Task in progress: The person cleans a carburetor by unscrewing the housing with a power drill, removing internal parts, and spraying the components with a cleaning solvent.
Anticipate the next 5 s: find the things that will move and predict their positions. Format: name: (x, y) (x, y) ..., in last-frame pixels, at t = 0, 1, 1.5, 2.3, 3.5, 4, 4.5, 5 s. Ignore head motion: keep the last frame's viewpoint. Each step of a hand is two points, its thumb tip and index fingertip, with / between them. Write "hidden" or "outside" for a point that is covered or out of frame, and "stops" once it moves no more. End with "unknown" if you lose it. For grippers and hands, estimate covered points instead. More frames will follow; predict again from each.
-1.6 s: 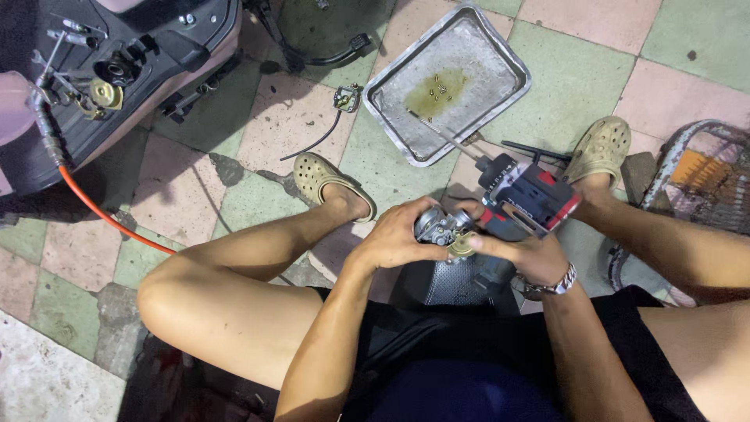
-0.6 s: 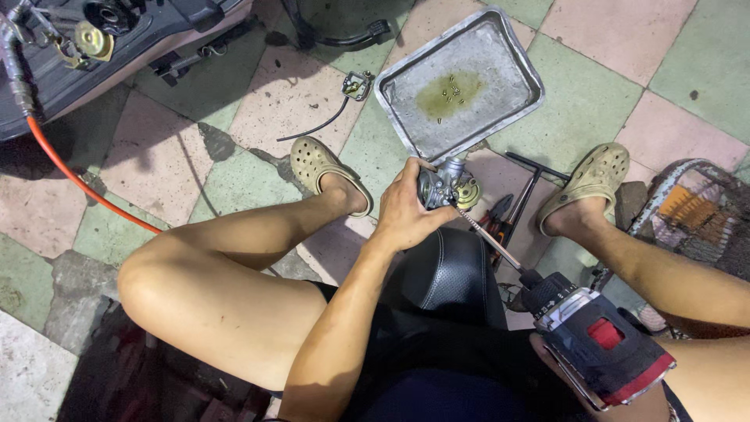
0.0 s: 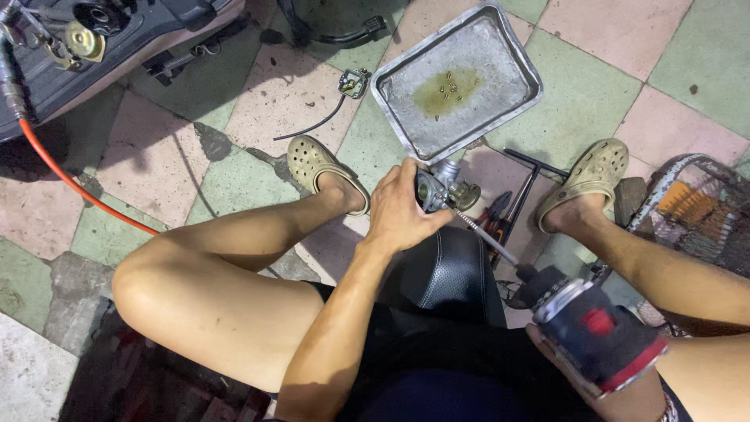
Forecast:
metal carburetor body: (444, 189) (439, 187) (439, 192) (466, 165) (451, 132) (448, 115) (443, 123) (445, 140)
red and black cordless drill: (589, 328) (585, 315) (620, 295) (545, 156) (668, 130) (509, 218) (480, 217) (482, 217)
left hand: (447, 213)/(414, 163) (448, 208)/(416, 172) (444, 220)/(426, 176) (459, 186)/(461, 131) (444, 150)/(448, 104) (453, 132)/(435, 106) (458, 133)/(436, 126) (461, 156)/(434, 139)
right hand: (529, 326)/(538, 306) (530, 333)/(536, 324) (553, 308)/(558, 302) (514, 178)/(520, 171) (614, 151)/(610, 155) (518, 234)/(527, 210) (485, 234)/(508, 209) (461, 151)/(460, 129)

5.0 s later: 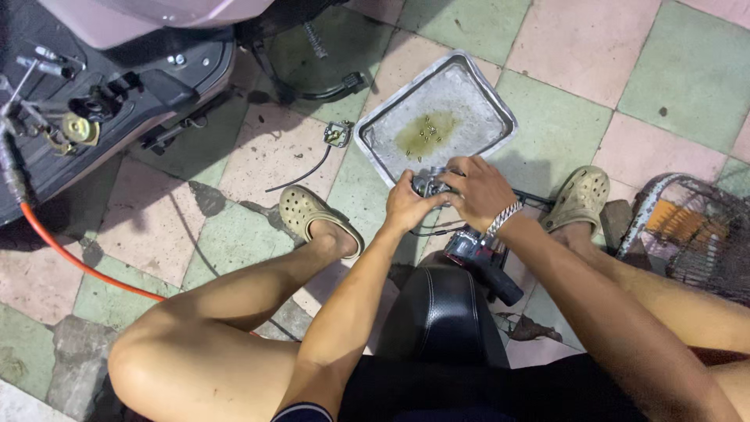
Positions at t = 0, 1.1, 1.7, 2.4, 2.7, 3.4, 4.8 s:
metal carburetor body: (430, 185) (420, 199) (412, 198) (399, 204) (407, 192) (435, 211) (426, 233)
left hand: (447, 199)/(420, 183) (430, 211)/(407, 196) (424, 206)/(400, 198) (421, 207)/(395, 202) (416, 198)/(396, 190) (431, 230)/(405, 186) (410, 246)/(411, 232)
right hand: (445, 196)/(442, 176) (455, 162)/(453, 159) (448, 123)/(460, 124) (349, 132)/(343, 134) (379, 116)/(368, 113) (460, 202)/(434, 193) (435, 208)/(429, 200)

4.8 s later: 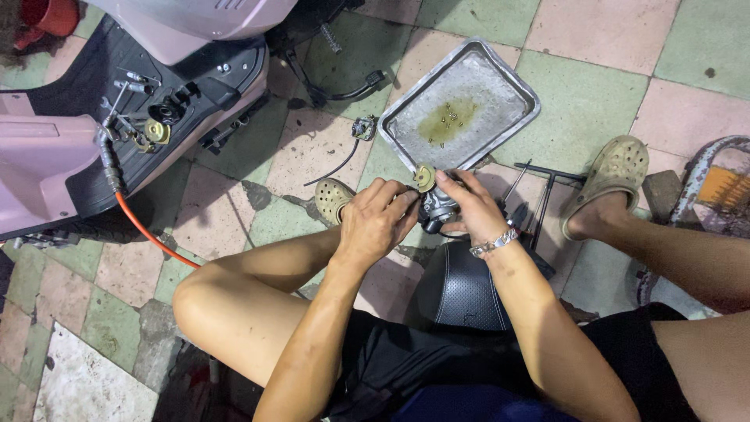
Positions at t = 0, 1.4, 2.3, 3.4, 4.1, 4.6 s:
metal carburetor body: (435, 199) (428, 197) (426, 193) (350, 178) (376, 189) (391, 205)
left hand: (416, 209)/(415, 195) (390, 193)/(397, 198) (391, 196)/(401, 194) (191, 136)/(194, 137) (348, 204)/(356, 174) (390, 221)/(379, 200)
right hand: (442, 176)/(442, 173) (449, 169)/(432, 167) (446, 171)/(436, 161) (373, 158)/(358, 161) (390, 166)/(377, 166) (435, 200)/(438, 201)

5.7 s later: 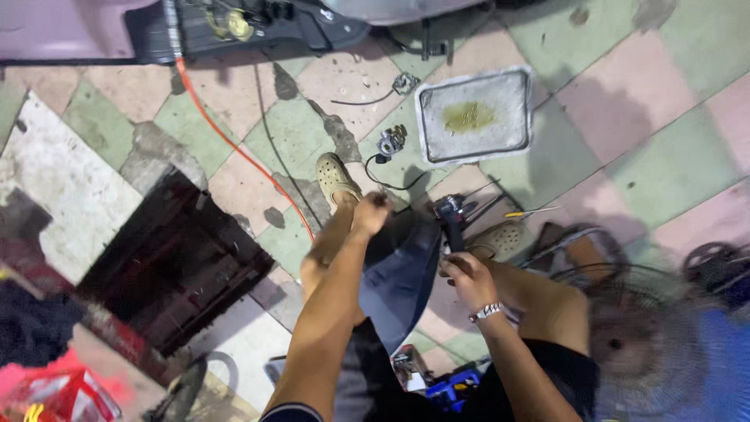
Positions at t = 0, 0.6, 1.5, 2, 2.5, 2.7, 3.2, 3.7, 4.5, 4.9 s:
left hand: (392, 203)/(384, 196) (335, 220)/(334, 216) (104, 133)/(113, 129) (5, 115)/(20, 113) outside outside outside outside outside outside
right hand: (446, 263)/(447, 259) (376, 185)/(382, 189) (88, 98)/(97, 97) outside/(7, 72) outside outside outside outside outside outside

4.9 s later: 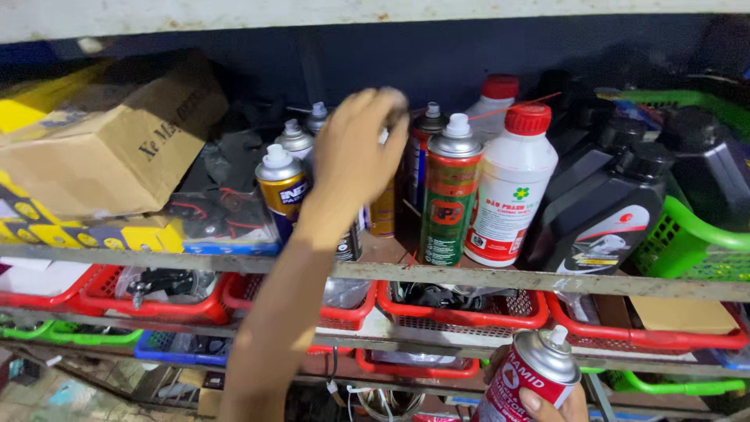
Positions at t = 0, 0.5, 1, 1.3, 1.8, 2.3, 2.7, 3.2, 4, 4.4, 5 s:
red carburetor cleaner spray can: (527, 384) outside outside outside outside hidden hidden hidden hidden hidden hidden
left hand: (399, 124)/(396, 112) (480, 255)/(466, 228) outside/(672, 411) outside outside unknown
right hand: (526, 395)/(536, 338) outside/(612, 393) outside outside outside unknown

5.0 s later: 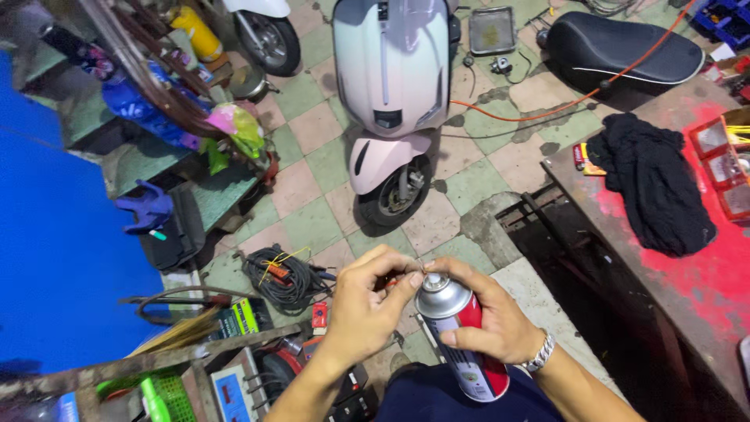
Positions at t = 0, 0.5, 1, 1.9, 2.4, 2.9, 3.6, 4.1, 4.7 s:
metal carburetor body: (502, 67) (502, 67) (502, 67) (502, 67) (502, 67) (502, 67) (502, 67) (502, 67) (457, 105)
red carburetor cleaner spray can: (462, 334) (482, 221) (556, 116) outside outside outside outside outside outside
thin red spray straw: (396, 281) (447, 153) (552, 60) outside outside outside outside outside hidden
left hand: (418, 277)/(418, 271) (399, 175)/(393, 154) (481, 148)/(480, 139) (482, 28)/(473, 29) (432, 18)/(425, 17) (434, 8)/(429, 14) (514, 42)/(494, 47) (479, 90)/(474, 102) (469, 101)/(448, 113)
right hand: (445, 339)/(432, 269) (464, 207)/(484, 155) (546, 100)/(585, 64) outside outside outside outside outside outside

